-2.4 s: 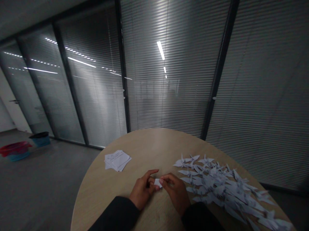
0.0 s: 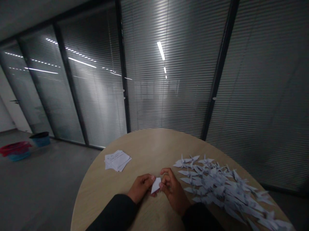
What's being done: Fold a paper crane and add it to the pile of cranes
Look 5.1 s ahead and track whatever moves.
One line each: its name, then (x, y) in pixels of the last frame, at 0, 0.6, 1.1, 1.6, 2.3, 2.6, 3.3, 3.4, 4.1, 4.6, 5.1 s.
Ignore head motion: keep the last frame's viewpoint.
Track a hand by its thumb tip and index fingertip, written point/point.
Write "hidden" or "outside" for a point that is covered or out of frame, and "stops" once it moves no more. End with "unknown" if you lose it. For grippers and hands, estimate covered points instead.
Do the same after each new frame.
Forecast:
partly folded white paper crane: (156, 185) (151, 183) (153, 184) (153, 185) (157, 182) (157, 183) (155, 180) (154, 181) (156, 177) (154, 180) (156, 183)
left hand: (156, 177)/(156, 185) (153, 175)/(149, 181) (156, 177)/(153, 181) (155, 176)/(156, 183) (159, 183)/(156, 184) (159, 182)/(157, 186) (154, 176)/(151, 185) (153, 176)/(150, 185) (154, 175)/(155, 173) (157, 181)/(156, 173) (159, 185)/(159, 180)
right hand: (160, 183)/(161, 175) (156, 185)/(154, 182) (152, 194)/(153, 189) (157, 182)/(156, 187) (164, 176)/(164, 180) (164, 175)/(164, 180) (157, 182)/(156, 186) (157, 182)/(157, 187) (160, 179)/(157, 180) (163, 182)/(155, 177) (161, 179)/(158, 169)

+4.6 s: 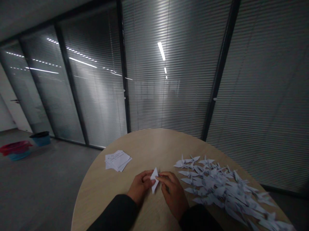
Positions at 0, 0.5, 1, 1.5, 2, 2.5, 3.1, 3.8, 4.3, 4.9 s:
partly folded white paper crane: (155, 180) (157, 183) (156, 183) (156, 183) (154, 183) (152, 180) (153, 182) (155, 182) (158, 178) (161, 178)
left hand: (157, 181)/(156, 173) (160, 185)/(159, 181) (159, 185)/(158, 180) (159, 184)/(158, 180) (156, 175)/(155, 179) (154, 178)/(153, 182) (156, 177)/(154, 179) (158, 181)/(157, 180) (160, 184)/(158, 188) (164, 189)/(159, 187)
right hand: (163, 182)/(155, 177) (162, 180)/(159, 169) (162, 181)/(158, 170) (162, 182)/(157, 170) (156, 187)/(154, 188) (155, 191)/(152, 193) (157, 181)/(157, 186) (159, 181)/(161, 189) (159, 178)/(159, 182) (160, 178)/(162, 186)

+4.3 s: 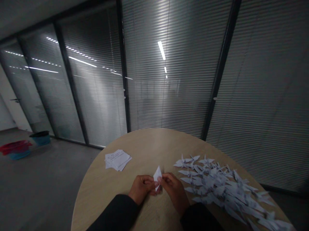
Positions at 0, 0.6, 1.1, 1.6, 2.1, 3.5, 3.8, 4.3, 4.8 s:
left hand: (160, 183)/(158, 187) (164, 188)/(158, 187) (156, 176)/(154, 180) (157, 177)/(156, 178) (155, 176)/(153, 180) (157, 178)/(155, 179) (158, 179)/(156, 179) (158, 180)/(156, 181) (162, 188)/(157, 182)
right hand: (159, 178)/(159, 182) (160, 178)/(162, 186) (161, 178)/(160, 183) (160, 179)/(158, 185) (161, 183)/(156, 177) (158, 182)/(157, 183) (159, 181)/(159, 182) (161, 180)/(159, 182) (161, 181)/(166, 171)

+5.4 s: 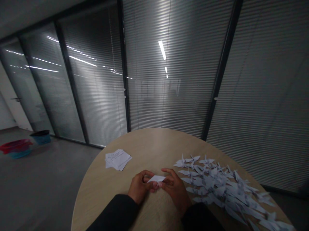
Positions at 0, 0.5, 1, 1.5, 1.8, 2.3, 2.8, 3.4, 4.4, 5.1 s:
left hand: (159, 183)/(154, 177) (158, 183)/(154, 178) (159, 181)/(153, 171) (158, 179)/(153, 173) (158, 179)/(155, 176) (158, 180)/(157, 180) (160, 182)/(158, 184) (161, 181)/(160, 187) (157, 177)/(158, 183) (158, 178)/(157, 184)
right hand: (160, 183)/(162, 171) (161, 180)/(164, 172) (161, 181)/(166, 174) (161, 180)/(166, 175) (161, 180)/(162, 174) (161, 180)/(156, 174) (161, 180)/(157, 180) (162, 179)/(158, 181) (164, 176)/(161, 169) (161, 178)/(161, 181)

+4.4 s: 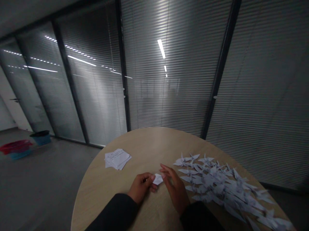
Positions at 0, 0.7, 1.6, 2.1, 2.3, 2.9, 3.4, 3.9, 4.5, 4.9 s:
left hand: (156, 176)/(157, 182) (157, 177)/(156, 183) (158, 178)/(155, 183) (157, 177)/(154, 183) (157, 177)/(154, 182) (150, 167)/(154, 175) (154, 176)/(151, 172) (154, 178)/(154, 175) (156, 180)/(155, 176) (156, 182)/(155, 177)
right hand: (163, 175)/(160, 168) (161, 177)/(160, 180) (160, 177)/(159, 180) (162, 176)/(161, 181) (161, 176)/(161, 180) (160, 176)/(157, 178) (158, 183)/(155, 180) (159, 181)/(156, 182) (160, 179)/(159, 180) (160, 178)/(160, 180)

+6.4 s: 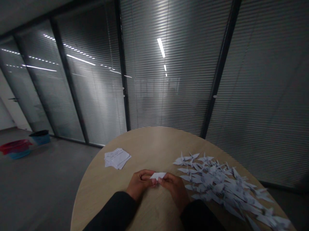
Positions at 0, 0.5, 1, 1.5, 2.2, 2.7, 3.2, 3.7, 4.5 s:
left hand: (157, 180)/(155, 175) (157, 179)/(155, 177) (158, 179)/(156, 176) (156, 178)/(152, 173) (158, 179)/(157, 180) (158, 178)/(158, 181) (156, 175)/(157, 178) stops
right hand: (159, 178)/(159, 183) (159, 177)/(158, 183) (162, 177)/(164, 185) (159, 177)/(158, 172) (160, 178)/(160, 178) (161, 177)/(159, 179) (164, 179)/(156, 179) (161, 177)/(156, 172) (159, 178)/(157, 181)

